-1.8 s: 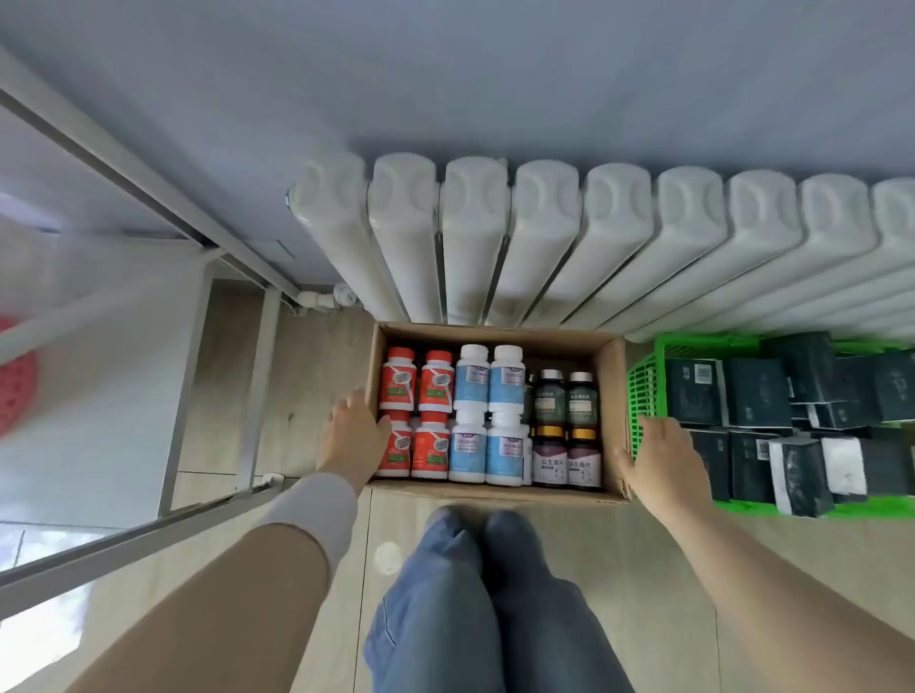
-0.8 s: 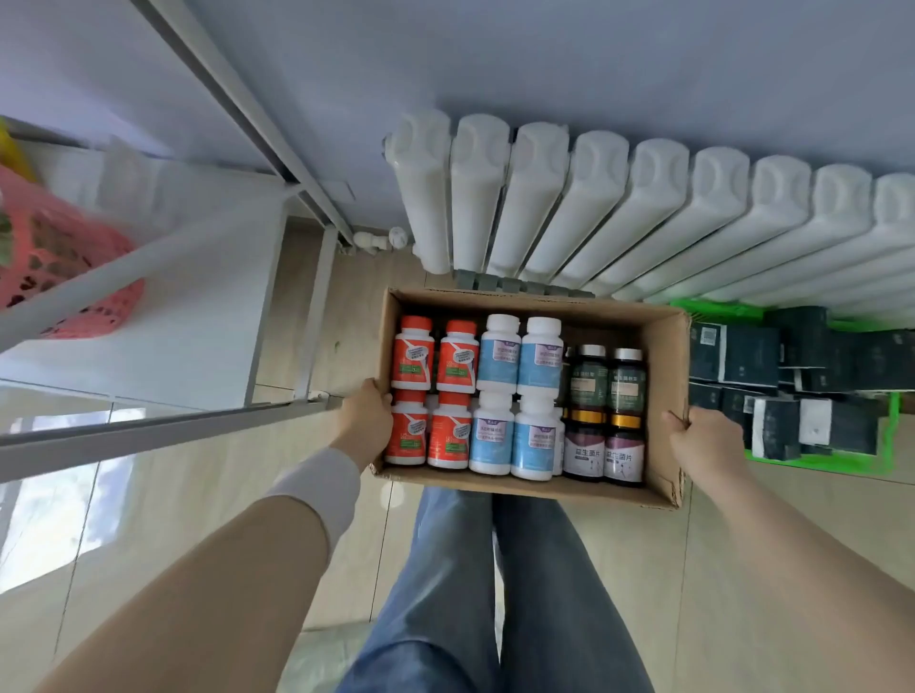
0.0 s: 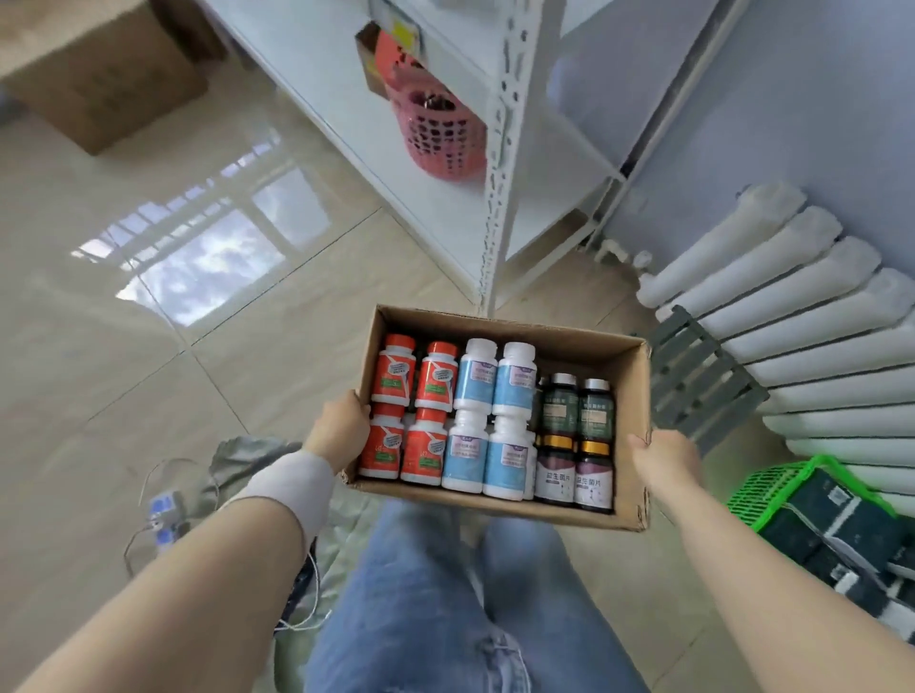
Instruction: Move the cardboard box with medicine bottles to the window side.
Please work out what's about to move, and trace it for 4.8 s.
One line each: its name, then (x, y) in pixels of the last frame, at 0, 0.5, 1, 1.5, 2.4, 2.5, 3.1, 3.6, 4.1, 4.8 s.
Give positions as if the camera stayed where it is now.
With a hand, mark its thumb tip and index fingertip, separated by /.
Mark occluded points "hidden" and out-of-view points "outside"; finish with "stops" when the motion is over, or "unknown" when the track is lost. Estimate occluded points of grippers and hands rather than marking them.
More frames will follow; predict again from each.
open cardboard box of medicine bottles: (503, 417) (237, 302) (130, 147) (32, 35) outside outside outside outside outside outside
left hand: (363, 400)/(364, 408) (96, 349)/(111, 355) (16, 208)/(32, 224) outside outside outside outside outside outside outside
right hand: (633, 433)/(639, 451) (354, 262)/(377, 277) (218, 77)/(247, 88) outside outside outside outside outside outside outside

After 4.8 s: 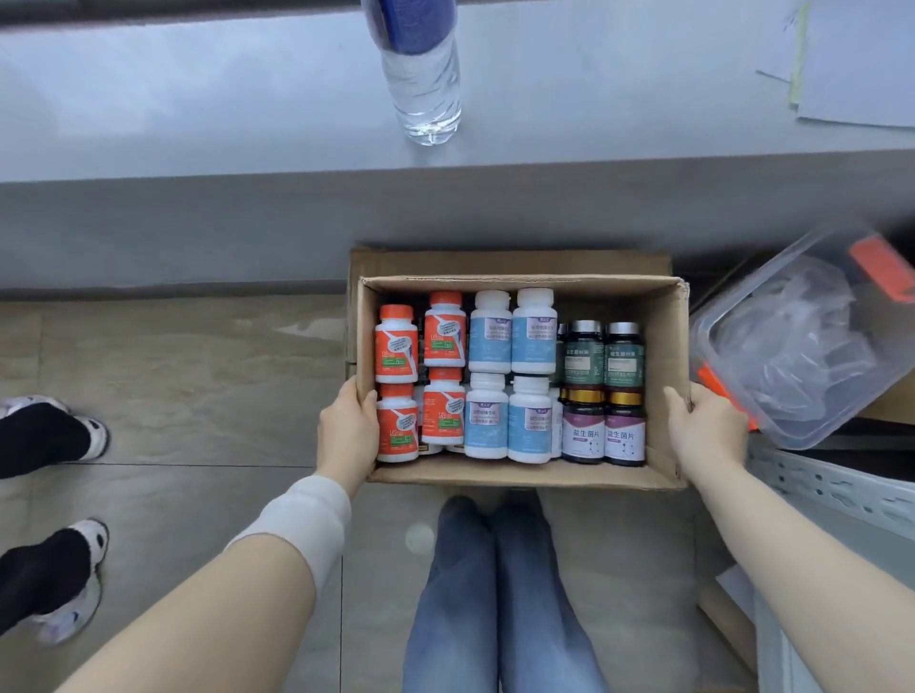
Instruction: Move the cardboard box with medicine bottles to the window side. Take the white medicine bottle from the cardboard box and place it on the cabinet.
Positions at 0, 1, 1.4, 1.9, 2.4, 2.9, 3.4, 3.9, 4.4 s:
open cardboard box of medicine bottles: (520, 380) (503, 374) stops
white medicine bottle with blue label: (533, 333) (533, 333) (530, 319) (599, 312) hidden hidden hidden hidden hidden
white medicine bottle with blue label: (529, 421) (529, 421) (517, 408) (581, 429) outside hidden hidden hidden hidden
left hand: (370, 384)/(372, 381) (470, 351)/(454, 333) (540, 314)/(500, 304) (600, 316)/(576, 274) unknown
right hand: (674, 388)/(675, 404) (596, 401)/(638, 381) (498, 417)/(540, 408) (560, 453)/(597, 426) outside unknown

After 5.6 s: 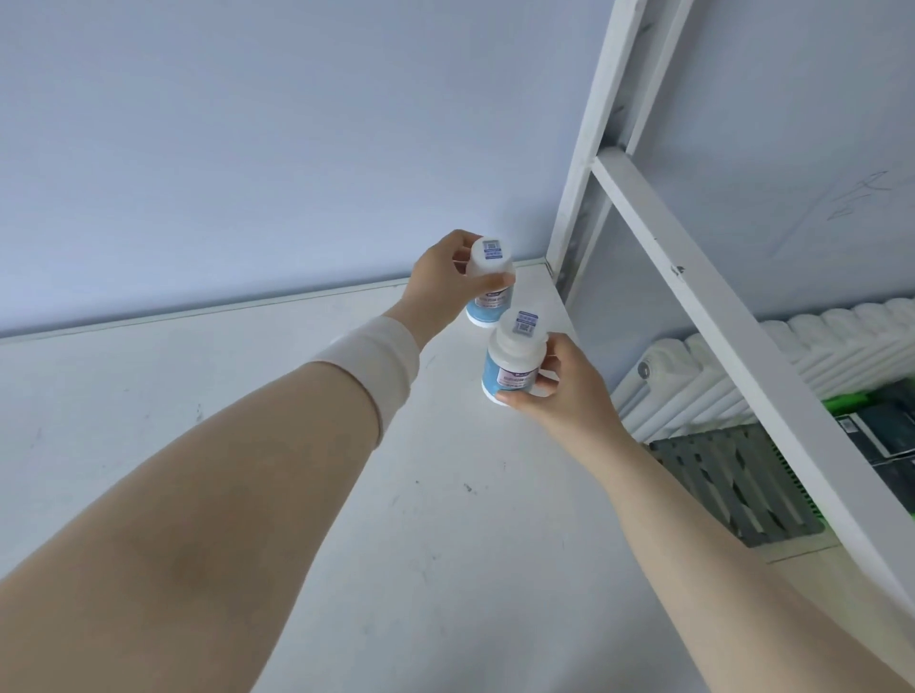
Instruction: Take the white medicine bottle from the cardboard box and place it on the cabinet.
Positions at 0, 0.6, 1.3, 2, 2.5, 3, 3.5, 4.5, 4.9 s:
left hand: (509, 275)/(489, 250) (506, 277)/(468, 239) (204, 592)/(159, 458) unknown
right hand: (493, 393)/(519, 344) (492, 398)/(511, 349) (463, 584)/(492, 440) unknown

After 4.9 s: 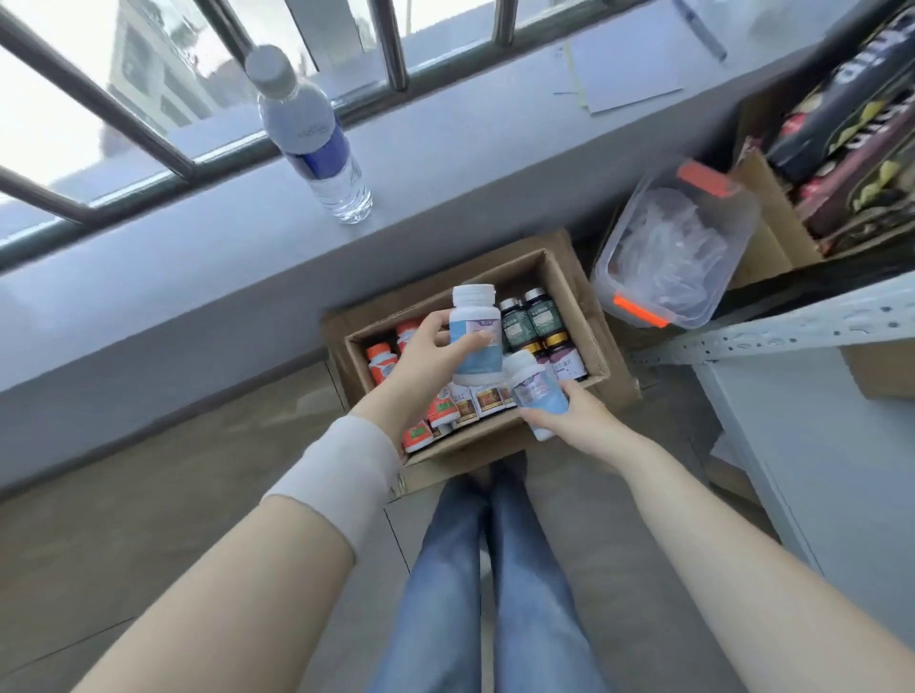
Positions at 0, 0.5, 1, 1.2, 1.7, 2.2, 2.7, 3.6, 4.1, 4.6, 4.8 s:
white medicine bottle with blue label: (475, 334) (845, 621) hidden hidden hidden hidden hidden hidden hidden hidden hidden
white medicine bottle with blue label: (536, 394) outside hidden hidden hidden hidden hidden hidden hidden hidden hidden
left hand: (488, 331)/(476, 316) (904, 569)/outside unknown
right hand: (516, 410)/(533, 394) outside/(826, 692) unknown

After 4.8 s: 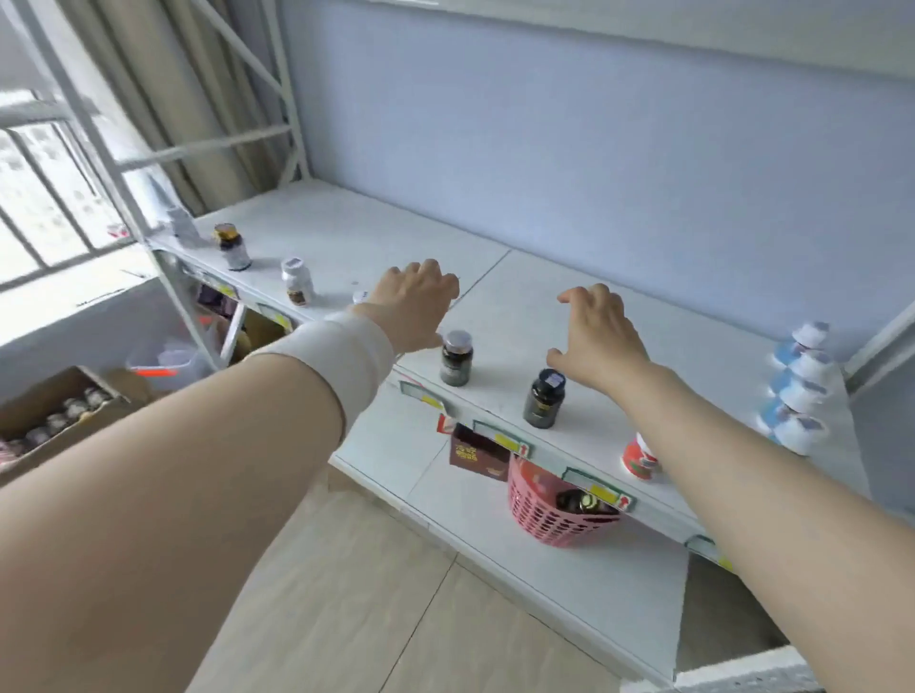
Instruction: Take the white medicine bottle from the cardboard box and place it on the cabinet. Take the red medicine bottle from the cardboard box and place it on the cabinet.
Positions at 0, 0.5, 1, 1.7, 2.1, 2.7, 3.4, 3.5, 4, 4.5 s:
red medicine bottle: outside outside outside outside outside outside outside outside (17, 309) (207, 418)
red medicine bottle: outside outside outside outside outside (11, 468) (23, 360) (28, 349) (83, 367) (197, 507)
left hand: (448, 330)/(454, 282) outside outside outside outside (3, 438)/outside outside outside (31, 301)/(35, 302) (220, 400)/(247, 403)
right hand: (549, 345)/(565, 293) (128, 325)/(133, 276) (16, 346)/(17, 317) outside outside/(20, 436) outside/(27, 466) (7, 372)/(42, 363) (9, 362)/(49, 353) (59, 377)/(90, 376) (172, 509)/(217, 494)

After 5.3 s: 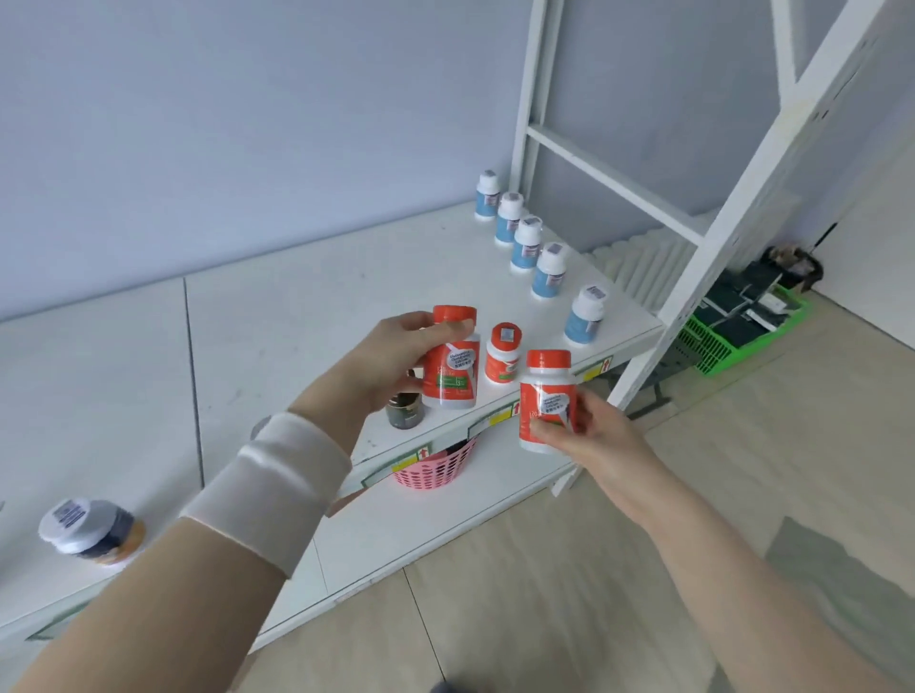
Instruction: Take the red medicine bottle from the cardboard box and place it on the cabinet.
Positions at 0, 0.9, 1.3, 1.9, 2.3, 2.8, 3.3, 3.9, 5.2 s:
red medicine bottle: (452, 357) (435, 224) (420, 204) (414, 205) (415, 198) (415, 198) hidden hidden hidden
red medicine bottle: (546, 402) (500, 253) (455, 239) (434, 241) (434, 235) hidden hidden hidden hidden
left hand: (469, 326)/(461, 325) (449, 214)/(429, 216) (427, 206)/(414, 197) (420, 208)/(408, 199) (418, 201)/(387, 181) (332, 291)/(303, 242) outside unknown
right hand: (525, 427)/(532, 393) (488, 277)/(494, 255) (445, 256)/(454, 236) (426, 257)/(435, 237) (430, 251)/(447, 212) (426, 261)/(408, 205) outside unknown

